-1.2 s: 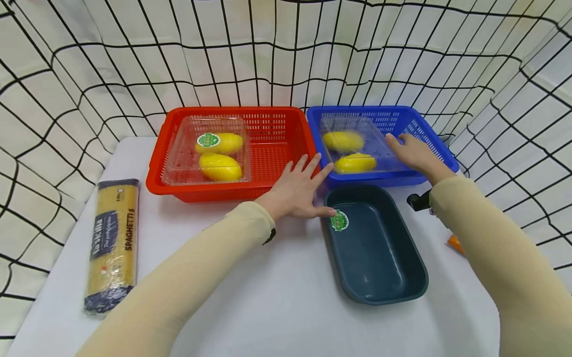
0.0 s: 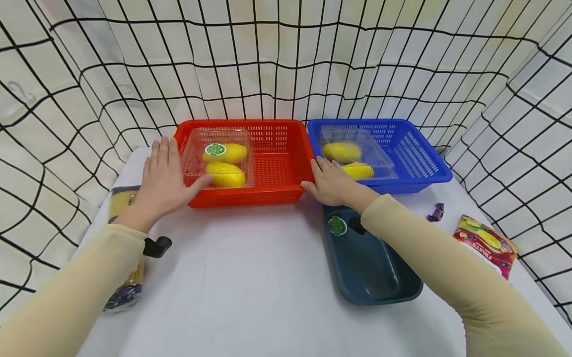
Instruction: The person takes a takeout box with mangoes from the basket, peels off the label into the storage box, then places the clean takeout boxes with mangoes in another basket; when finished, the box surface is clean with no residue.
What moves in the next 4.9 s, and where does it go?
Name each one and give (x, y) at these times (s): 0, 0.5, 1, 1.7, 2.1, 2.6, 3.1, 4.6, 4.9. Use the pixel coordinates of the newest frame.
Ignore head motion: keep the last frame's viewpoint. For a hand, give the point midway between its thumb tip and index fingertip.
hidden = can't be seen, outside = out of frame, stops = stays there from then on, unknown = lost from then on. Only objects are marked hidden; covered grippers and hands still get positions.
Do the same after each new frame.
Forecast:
clear takeout box with two mangoes: (217, 159) (217, 159) (217, 159) (217, 159) (218, 160) (219, 161) (218, 158) (226, 139) (235, 141)
round green label sticker: (215, 150) (215, 150) (215, 150) (215, 150) (217, 150) (217, 151) (214, 147) (218, 124) (227, 124)
left hand: (189, 161) (181, 169) stops

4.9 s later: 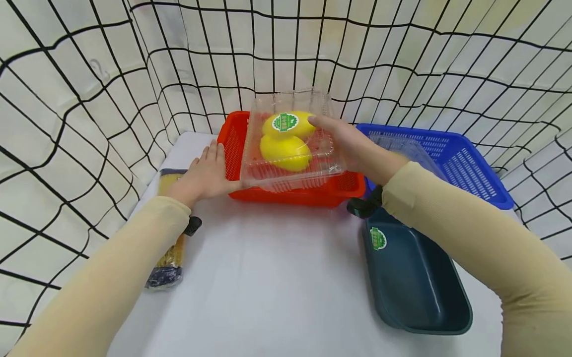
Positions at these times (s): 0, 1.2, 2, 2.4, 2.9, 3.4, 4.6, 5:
clear takeout box with two mangoes: (291, 140) (276, 270) (268, 260) (268, 253) (266, 256) (266, 257) (265, 268) (264, 272)
round green label sticker: (285, 122) (267, 249) (263, 246) (264, 239) (265, 243) (264, 243) (264, 254) (264, 256)
right hand: (297, 121) (295, 233) (286, 237) (286, 232) (284, 240) (283, 243) (283, 257) (283, 260)

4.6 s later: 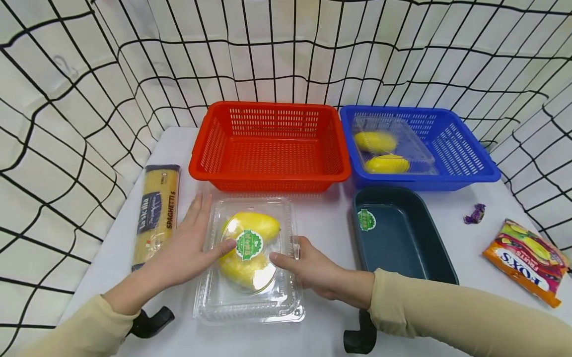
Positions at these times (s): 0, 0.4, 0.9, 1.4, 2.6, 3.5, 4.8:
clear takeout box with two mangoes: (250, 258) (249, 261) (250, 262) (254, 259) (274, 260) (275, 257) hidden
round green label sticker: (248, 244) (249, 246) (249, 247) (254, 245) (270, 252) (277, 251) (276, 250)
left hand: (214, 216) (223, 231) (225, 235) (228, 234) (247, 237) (254, 240) unknown
right hand: (269, 246) (269, 249) (269, 248) (280, 268) (296, 226) (292, 250) (278, 239)

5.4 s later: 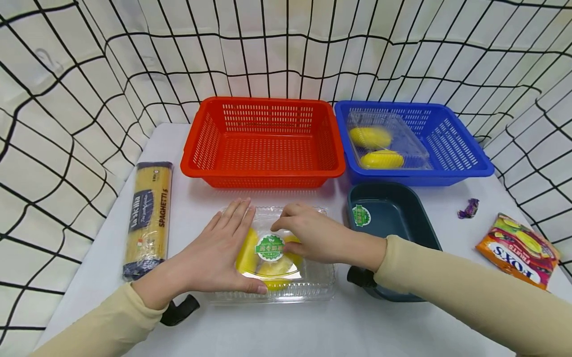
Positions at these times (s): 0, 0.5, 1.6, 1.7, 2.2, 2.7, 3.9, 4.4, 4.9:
round green label sticker: (270, 248) (269, 249) (271, 249) (271, 248) (327, 206) (373, 229) (366, 242) stops
right hand: (266, 242) (251, 247) (253, 246) (255, 243) (320, 201) (363, 219) (353, 233) (355, 229) (316, 217)

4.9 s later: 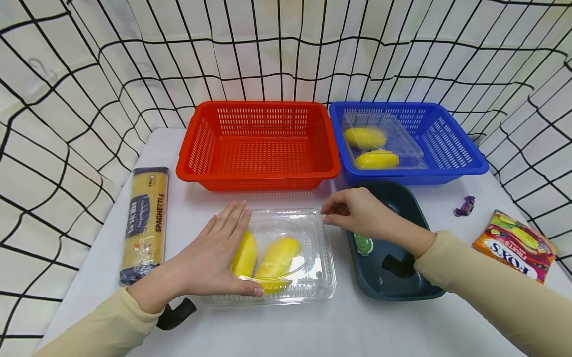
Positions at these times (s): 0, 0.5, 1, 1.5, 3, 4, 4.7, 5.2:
right hand: (313, 218) (275, 247) (275, 252) (280, 250) (297, 237) (301, 232) (301, 223) (304, 227)

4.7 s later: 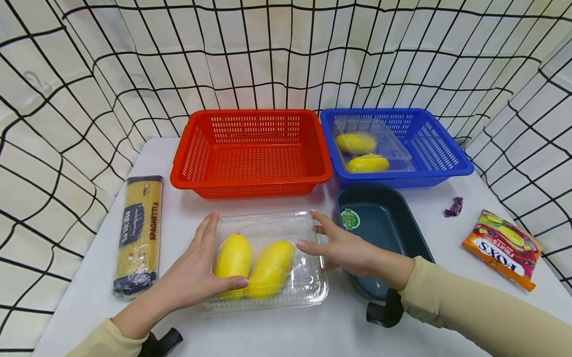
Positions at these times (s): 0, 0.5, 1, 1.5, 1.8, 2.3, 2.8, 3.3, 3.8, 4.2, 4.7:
clear takeout box with two mangoes: (264, 259) (265, 261) (266, 261) (266, 257) (267, 258) (267, 258) (276, 252) (295, 245) (354, 221) (399, 208) (440, 187)
right hand: (294, 226) (297, 230) (299, 235) (295, 224) (294, 225) (295, 226) (304, 223) (327, 216) (390, 200) (440, 198) (478, 182)

